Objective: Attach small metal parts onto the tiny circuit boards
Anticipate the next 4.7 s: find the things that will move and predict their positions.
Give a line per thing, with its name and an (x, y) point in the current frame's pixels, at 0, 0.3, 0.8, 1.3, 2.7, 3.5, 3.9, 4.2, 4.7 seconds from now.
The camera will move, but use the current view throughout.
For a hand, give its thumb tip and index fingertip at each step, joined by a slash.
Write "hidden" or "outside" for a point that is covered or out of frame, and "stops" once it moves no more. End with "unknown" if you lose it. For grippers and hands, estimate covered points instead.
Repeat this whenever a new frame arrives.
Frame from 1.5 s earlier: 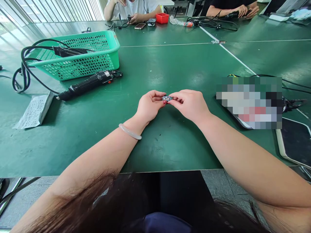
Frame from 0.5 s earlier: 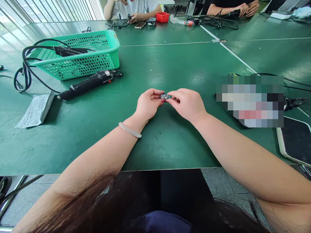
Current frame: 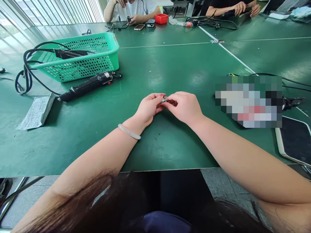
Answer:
tiny grey-blue circuit board: (164, 100) (160, 106) hidden hidden (132, 108) (157, 105) (156, 105) (157, 106) (162, 105)
left hand: (163, 96)/(165, 96) (160, 103)/(163, 100) (99, 123)/(103, 122) (87, 134)/(95, 126) (138, 108)/(138, 105) (156, 103)/(161, 100) (158, 110)/(162, 100) (160, 110)/(164, 100) (167, 109)/(168, 101)
right hand: (162, 103)/(165, 105) (160, 108)/(161, 105) (158, 111)/(156, 106) (161, 109)/(156, 108) (162, 107)/(159, 110) (169, 116)/(163, 114) (167, 115)/(167, 117) (170, 104)/(165, 107) (162, 103)/(165, 105)

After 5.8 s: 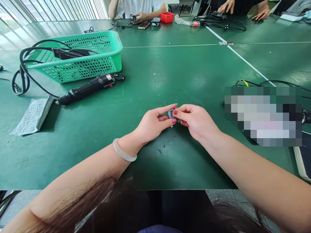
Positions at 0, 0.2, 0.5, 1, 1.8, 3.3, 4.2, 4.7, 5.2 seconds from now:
left hand: (176, 122)/(178, 105) (176, 118)/(176, 106) (173, 116)/(174, 105) (169, 116)/(174, 107) (171, 118)/(176, 107) (171, 114)/(176, 106) (173, 116)/(177, 106) (173, 115)/(175, 104) (173, 119)/(178, 107)

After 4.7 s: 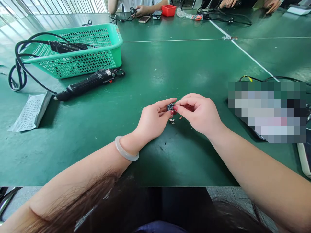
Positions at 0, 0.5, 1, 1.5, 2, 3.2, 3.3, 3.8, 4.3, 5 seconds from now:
left hand: (175, 112)/(177, 100) (175, 116)/(179, 103) (178, 114)/(183, 102) (179, 114)/(184, 102) (178, 116)/(183, 100) (177, 109)/(179, 100) (177, 109)/(179, 101) (174, 110)/(179, 99) (174, 109)/(180, 101) (171, 108)/(175, 99)

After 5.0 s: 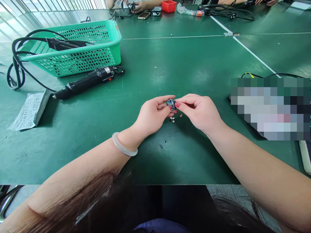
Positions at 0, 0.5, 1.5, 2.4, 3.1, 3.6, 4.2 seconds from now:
left hand: (171, 106)/(175, 97) (172, 104)/(177, 100) (176, 102)/(178, 100) (180, 102)/(178, 101) (174, 103)/(178, 98) (175, 103)/(179, 98) (175, 105)/(177, 97)

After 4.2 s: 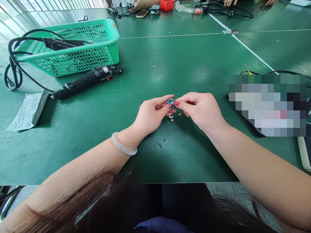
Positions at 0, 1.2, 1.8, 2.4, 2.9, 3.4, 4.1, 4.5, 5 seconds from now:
tiny grey-blue circuit board: (171, 103) (171, 101) (171, 102) (170, 102) (166, 101) (171, 104) (173, 106) (162, 99) (165, 101)
small copper contact: (179, 114) (179, 114) (179, 114) (179, 114) (179, 115) (179, 105) (176, 105) hidden hidden
left hand: (173, 104)/(176, 96) (171, 104)/(176, 96) (173, 108)/(177, 95) (173, 103)/(174, 97) (167, 103)/(167, 99) (170, 103)/(173, 99) (174, 105)/(177, 104) (161, 97)/(162, 97) (167, 100)/(165, 98)
right hand: (169, 102)/(174, 107) (173, 102)/(172, 106) (172, 101)/(173, 105) (173, 101)/(172, 106) (180, 115)/(179, 116) (181, 101)/(179, 107) (178, 102)/(176, 107) (173, 117)/(171, 116) (179, 110)/(177, 115)

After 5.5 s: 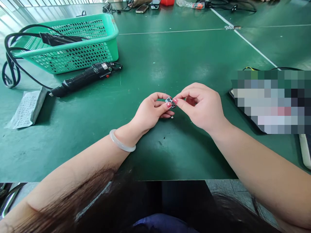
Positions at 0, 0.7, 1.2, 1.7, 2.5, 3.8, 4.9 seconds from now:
tiny grey-blue circuit board: (171, 102) (171, 103) (171, 102) (172, 104) (165, 100) (168, 103) (177, 96)
left hand: (173, 101)/(169, 100) (172, 99)/(170, 100) (171, 99)/(171, 99) (172, 101)/(172, 101) (162, 95)/(162, 97) (170, 97)/(164, 102) (171, 114)/(171, 111)
right hand: (176, 98)/(174, 103) (182, 96)/(170, 103) (178, 97)/(171, 102) (180, 97)/(170, 103) (170, 116)/(167, 114) (174, 103)/(170, 106) (180, 100)/(178, 99)

